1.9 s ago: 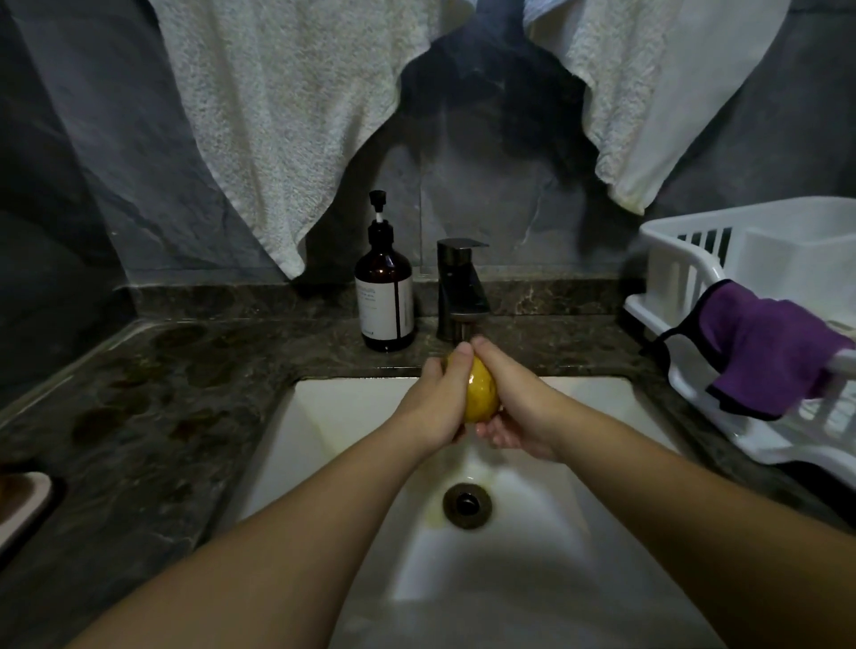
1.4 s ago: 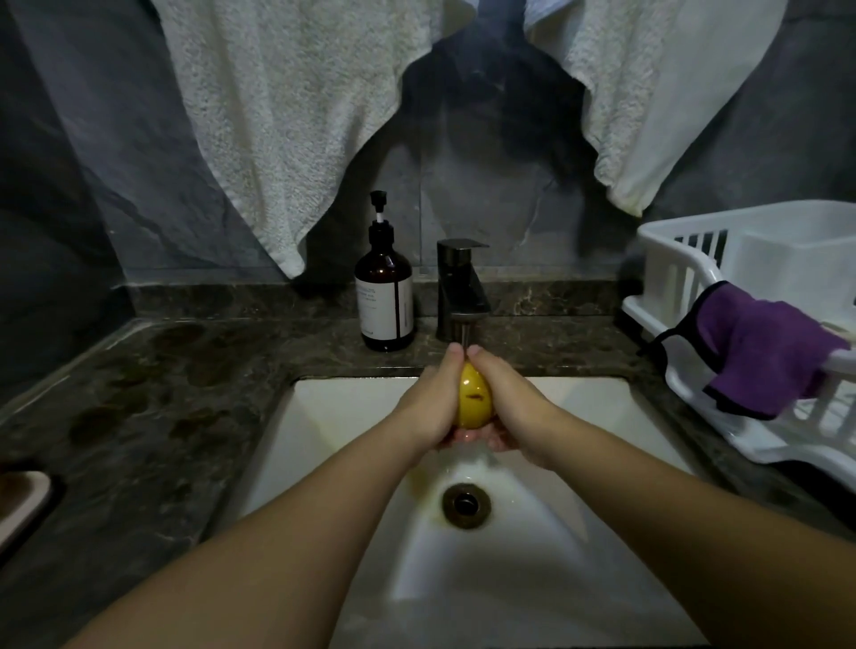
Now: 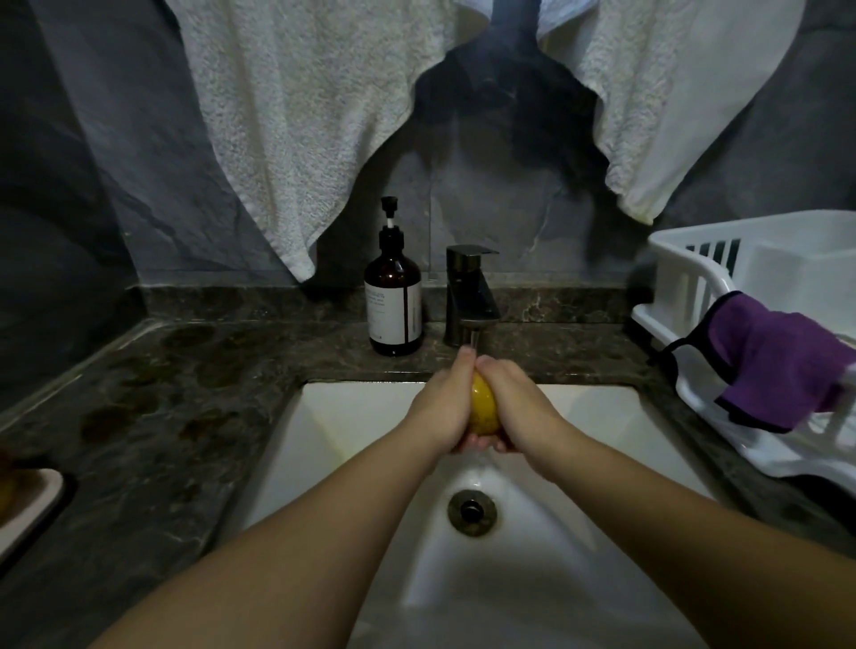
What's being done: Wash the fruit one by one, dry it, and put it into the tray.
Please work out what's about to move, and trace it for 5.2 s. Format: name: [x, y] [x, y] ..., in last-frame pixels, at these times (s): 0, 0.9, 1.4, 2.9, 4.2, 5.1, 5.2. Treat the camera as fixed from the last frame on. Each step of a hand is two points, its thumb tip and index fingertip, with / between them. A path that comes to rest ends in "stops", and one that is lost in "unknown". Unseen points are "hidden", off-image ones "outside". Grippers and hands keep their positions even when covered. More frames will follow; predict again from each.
small yellow apple: [479, 403] [479, 402] [480, 405] [470, 399] [464, 387] [468, 402] [467, 397]
right hand: [480, 350]/[472, 373] [476, 353]/[474, 370] [478, 354]/[470, 381] [471, 345]/[459, 373] [473, 340]/[460, 366] [465, 345]/[459, 370] [458, 354]/[460, 370]

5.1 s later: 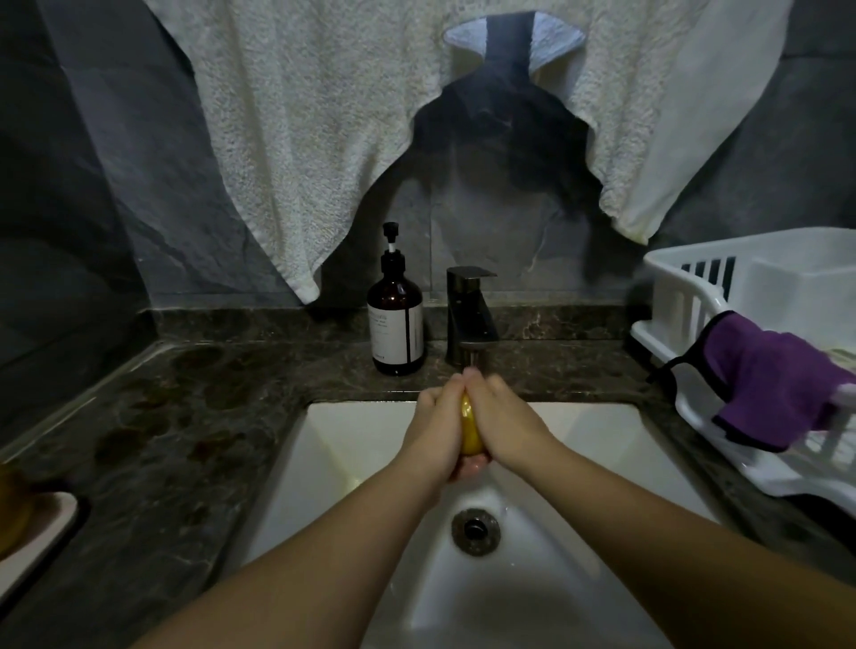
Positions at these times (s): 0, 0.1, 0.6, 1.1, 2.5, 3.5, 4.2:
small yellow apple: [469, 422] [469, 416] [461, 405] [474, 412] [464, 410] [477, 399] [481, 402]
left hand: [463, 369]/[468, 396] [457, 370]/[479, 416] [441, 371]/[474, 413] [461, 375]/[486, 407] [445, 375]/[473, 407] [456, 368]/[479, 412] [466, 368]/[479, 388]
right hand: [466, 365]/[461, 389] [459, 375]/[462, 389] [474, 375]/[468, 381] [483, 388]/[479, 383] [484, 388]/[471, 392] [464, 410]/[471, 369] [462, 377]/[470, 370]

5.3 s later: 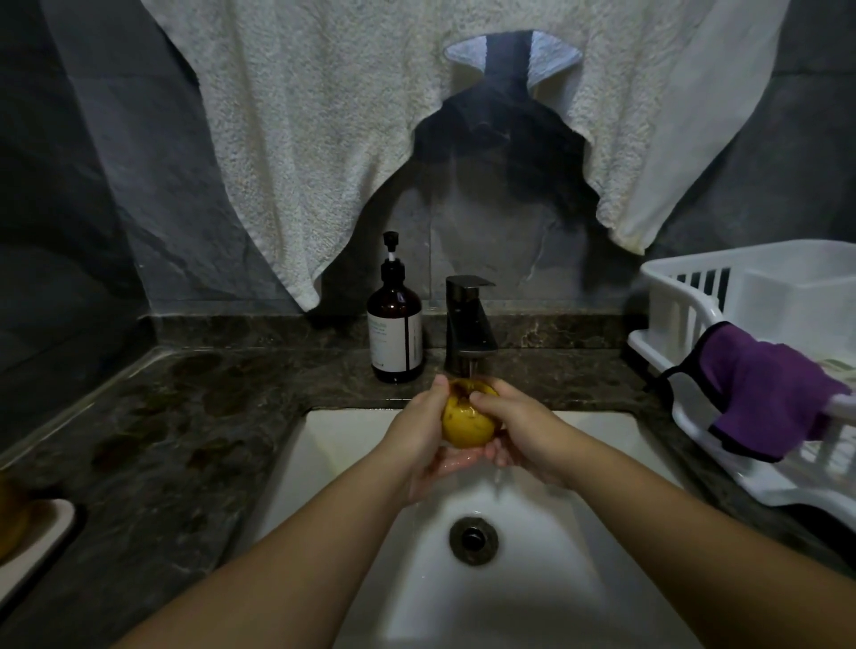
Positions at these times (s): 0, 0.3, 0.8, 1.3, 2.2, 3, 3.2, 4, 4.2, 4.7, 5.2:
small yellow apple: [471, 412] [472, 406] [472, 419] [474, 419] [469, 424] [466, 430] [458, 422] [472, 411] [472, 411] [421, 480] [396, 492]
left hand: [448, 375]/[466, 388] [452, 369]/[457, 373] [465, 372]/[467, 391] [455, 369]/[466, 396] [459, 364]/[472, 401] [456, 370]/[467, 405] [452, 366]/[460, 391] [475, 386]/[482, 408] [478, 395]/[474, 405] [438, 527]/[425, 455] [421, 535]/[404, 461]
right hand: [468, 389]/[461, 376] [461, 382]/[462, 370] [474, 371]/[458, 405] [466, 377]/[466, 386] [469, 370]/[458, 395] [463, 375]/[456, 397] [457, 371]/[453, 397] [458, 320]/[460, 283] [471, 326]/[465, 302] [531, 558]/[493, 490] [524, 557]/[488, 510]

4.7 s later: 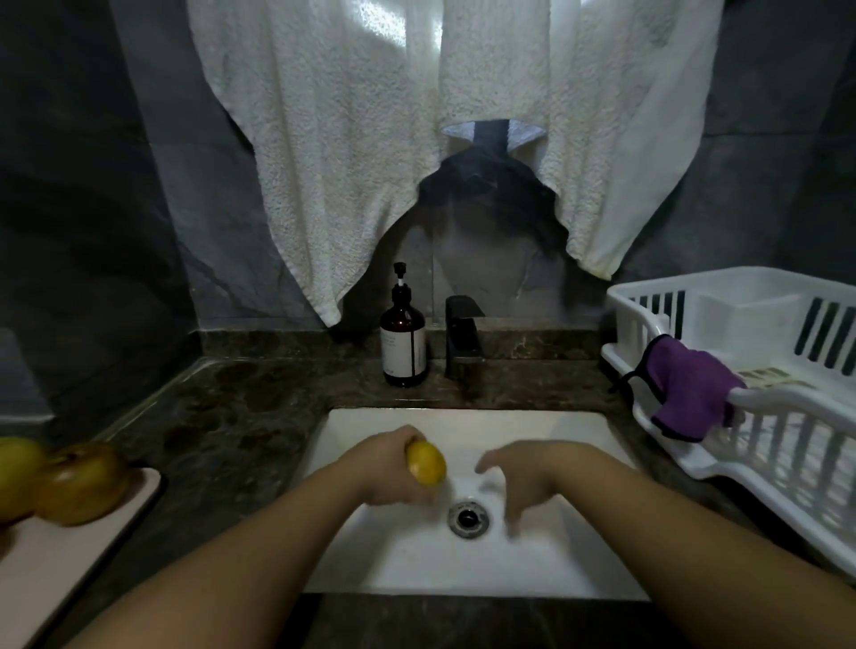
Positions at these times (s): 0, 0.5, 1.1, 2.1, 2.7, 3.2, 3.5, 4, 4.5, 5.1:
small yellow apple: [423, 463] [403, 469] [374, 357] [373, 360] [378, 361] [401, 398] [417, 423] [432, 402] [427, 421] [438, 415]
left hand: [436, 499]/[427, 444] [422, 501]/[409, 446] [365, 331]/[387, 360] [352, 336]/[386, 357] [355, 335]/[388, 355] [371, 369]/[402, 376] [407, 371]/[432, 388] [416, 373]/[449, 386] [424, 378]/[455, 403] [421, 375]/[441, 393]
right hand: [511, 524]/[482, 474] [505, 523]/[477, 488] [418, 299]/[411, 311] [400, 272]/[385, 272] [405, 267]/[379, 286] [374, 369]/[366, 358] [409, 383]/[406, 367] [441, 363]/[429, 353] [421, 380]/[403, 376] [435, 370]/[419, 366]

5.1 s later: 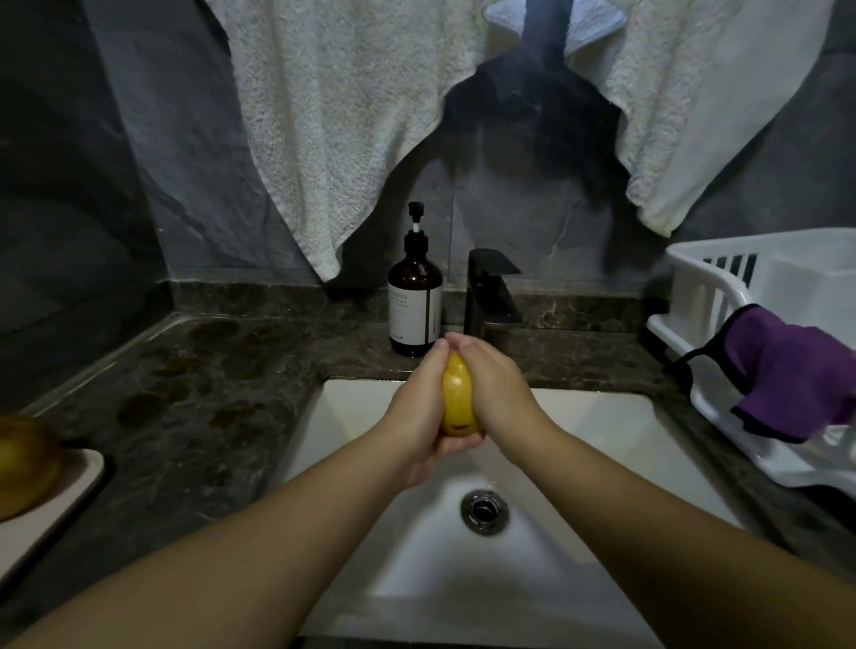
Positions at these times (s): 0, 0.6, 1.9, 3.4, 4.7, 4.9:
left hand: [440, 343]/[462, 367] [443, 353]/[464, 363] [457, 347]/[468, 377] [451, 349]/[468, 364] [426, 338]/[447, 353] [430, 335]/[442, 351]
right hand: [457, 338]/[437, 332] [455, 344]/[436, 329] [482, 342]/[463, 335] [462, 343]/[436, 332] [443, 343]/[449, 353] [445, 343]/[444, 354]

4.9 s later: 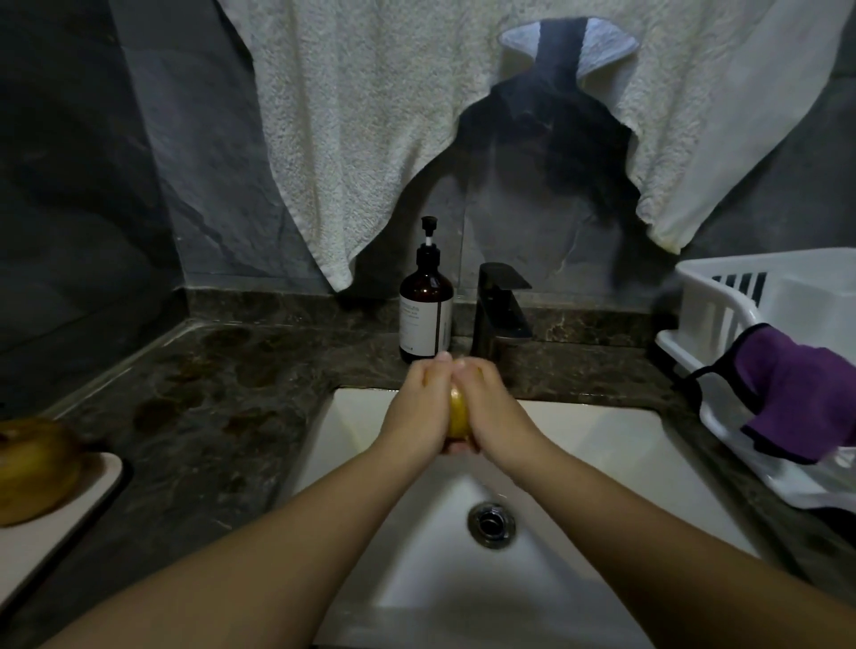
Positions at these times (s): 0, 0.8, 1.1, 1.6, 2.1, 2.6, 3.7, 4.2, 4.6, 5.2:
small yellow apple: [457, 405] [462, 401] [459, 405] [460, 399] [455, 409] [455, 392] [437, 389] [458, 387] [464, 402] [464, 395]
left hand: [441, 347]/[452, 363] [444, 353]/[462, 381] [448, 355]/[465, 392] [431, 354]/[457, 388] [456, 357]/[464, 382] [472, 354]/[465, 358] [411, 354]/[455, 380] [441, 357]/[468, 389] [465, 363]/[481, 394] [442, 360]/[469, 386]
right hand: [456, 355]/[454, 366] [454, 361]/[453, 359] [458, 360]/[449, 363] [444, 369]/[445, 362] [467, 356]/[456, 360] [483, 349]/[455, 385] [443, 416]/[436, 364] [445, 403]/[461, 351] [470, 359]/[462, 389] [460, 386]/[464, 355]

